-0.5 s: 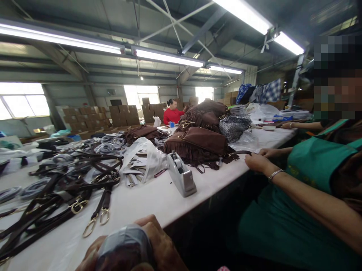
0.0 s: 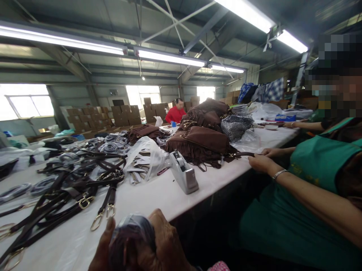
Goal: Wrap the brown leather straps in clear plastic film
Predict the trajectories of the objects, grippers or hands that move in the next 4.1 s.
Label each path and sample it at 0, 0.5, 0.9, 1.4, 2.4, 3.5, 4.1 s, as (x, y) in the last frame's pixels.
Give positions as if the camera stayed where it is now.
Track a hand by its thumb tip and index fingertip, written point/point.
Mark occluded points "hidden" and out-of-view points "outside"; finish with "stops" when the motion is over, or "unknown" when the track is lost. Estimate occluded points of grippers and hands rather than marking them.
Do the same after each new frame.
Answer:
coiled strap in clear plastic: (132, 239) (115, 205) (134, 208) (137, 210) (141, 202) (146, 198) (144, 197)
left hand: (117, 218)/(139, 236) (127, 212)/(127, 196) (131, 224)/(133, 218) (130, 226)/(136, 216) (145, 213)/(147, 208) (151, 209)/(147, 212) (149, 207)/(147, 210)
right hand: (131, 246)/(144, 238) (134, 198)/(131, 201) (157, 209)/(155, 209) (151, 202)/(145, 202) (150, 210)/(149, 206) (134, 175)/(137, 177) (137, 175)/(140, 172)

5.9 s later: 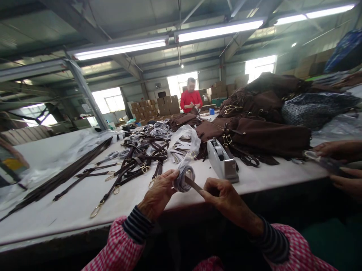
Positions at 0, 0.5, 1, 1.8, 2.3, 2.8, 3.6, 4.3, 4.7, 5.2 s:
coiled strap in clear plastic: (184, 179) (184, 172) (185, 176) (186, 178) (186, 177) (186, 176) (187, 178) (181, 173) (179, 171) (178, 172)
paper band strip: (194, 185) (195, 185) (193, 180) (185, 179) (187, 180) (189, 181) (192, 183) (184, 176) (181, 174) (180, 174)
piece of clear tape: hidden hidden hidden hidden hidden hidden hidden (225, 157) (232, 168) (209, 177)
left hand: (181, 170)/(183, 174) (188, 166)/(186, 174) (194, 183)/(193, 188) (191, 185)/(188, 174) (190, 183)/(192, 181) (192, 183)/(190, 185) (189, 184)/(189, 185) (184, 178)/(183, 179) (180, 175)/(180, 177) (181, 175)/(180, 179)
right hand: (199, 189)/(208, 198) (204, 185)/(199, 175) (198, 186)/(196, 191) (192, 182)/(190, 183) (190, 178)/(193, 179) (193, 184)/(191, 186) (206, 182)/(198, 175) (226, 156)/(228, 158) (229, 165)/(234, 171) (208, 179)/(215, 185)

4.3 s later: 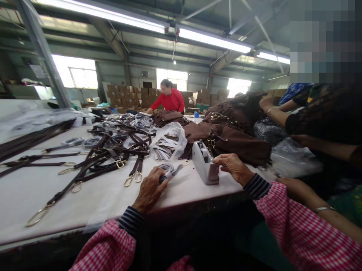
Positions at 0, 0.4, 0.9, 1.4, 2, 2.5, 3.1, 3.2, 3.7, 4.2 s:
coiled strap in clear plastic: (166, 172) (164, 170) (164, 171) (162, 171) (165, 169) (170, 185) (167, 200) (163, 201) (141, 102) hidden
piece of clear tape: (212, 160) (217, 171) (197, 178) (166, 174) hidden hidden hidden hidden hidden hidden
left hand: (169, 177)/(167, 179) (166, 174)/(164, 176) (166, 174)/(165, 178) (165, 175)/(163, 178) (166, 172)/(165, 178) (170, 177)/(169, 187) (173, 208)/(171, 193) (163, 207)/(164, 192) (133, 190)/(133, 194) (120, 185)/(122, 186)
right hand: (213, 160)/(214, 162) (216, 168)/(218, 174) (196, 180)/(201, 186) (164, 171)/(172, 178) (166, 168)/(174, 178) (174, 179)/(180, 192) (177, 192)/(169, 194) (174, 190)/(168, 196) (144, 134)/(142, 133) (137, 155)/(141, 153)

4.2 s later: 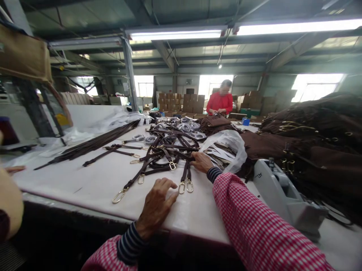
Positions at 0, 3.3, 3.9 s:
clear plastic sleeve: hidden outside (176, 265)
right hand: (188, 161)/(191, 159) outside (168, 252)/(177, 267)

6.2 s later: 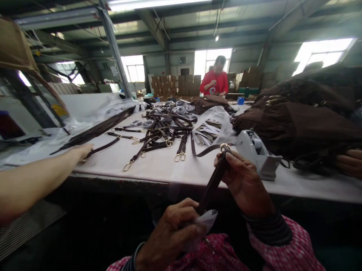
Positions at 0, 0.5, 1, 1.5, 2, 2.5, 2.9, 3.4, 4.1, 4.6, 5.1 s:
clear plastic sleeve: (203, 225) (203, 218) (182, 216) (183, 220) (182, 222) (187, 214) (185, 210) (194, 206) (193, 208) (187, 184) (178, 203)
brown leather strap with gold clasps: (218, 175) (221, 175) (229, 167) (212, 163) (208, 168) (215, 168) (218, 169) (222, 170) (222, 175) (214, 153) (199, 175)
left hand: (208, 224)/(208, 239) (205, 216)/(203, 235) (186, 215)/(189, 225) (186, 221)/(186, 228) (186, 217)/(188, 223) (195, 209)/(195, 210) (197, 200)/(196, 200) (205, 224)/(195, 188) (204, 217)/(194, 217) (201, 196)/(183, 201) (190, 214)/(176, 223)
right hand: (224, 154)/(220, 154) (200, 191)/(194, 193) (213, 167)/(204, 170) (209, 149)/(198, 156) (205, 153)/(196, 161) (204, 165)/(197, 172) (198, 173)/(193, 183) (212, 167)/(203, 174) (204, 178)/(196, 187) (195, 161)/(184, 172) (199, 164)/(192, 171)

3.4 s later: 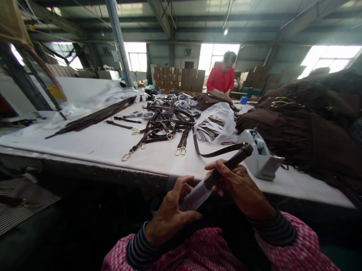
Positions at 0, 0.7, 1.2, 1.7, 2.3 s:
clear plastic sleeve: (193, 199) (192, 201) (190, 178) (178, 196) (171, 204)
brown leather strap with gold clasps: (227, 166) (227, 171) (224, 149) (204, 169) (198, 174)
left hand: (205, 217)/(196, 183) (203, 211)/(192, 210) (204, 190)/(185, 194) (190, 207)/(175, 215) (183, 207)/(167, 217)
right hand: (216, 162)/(206, 169) (208, 173)/(199, 181) (206, 154)/(192, 165) (205, 158)/(196, 165) (195, 161)/(192, 170)

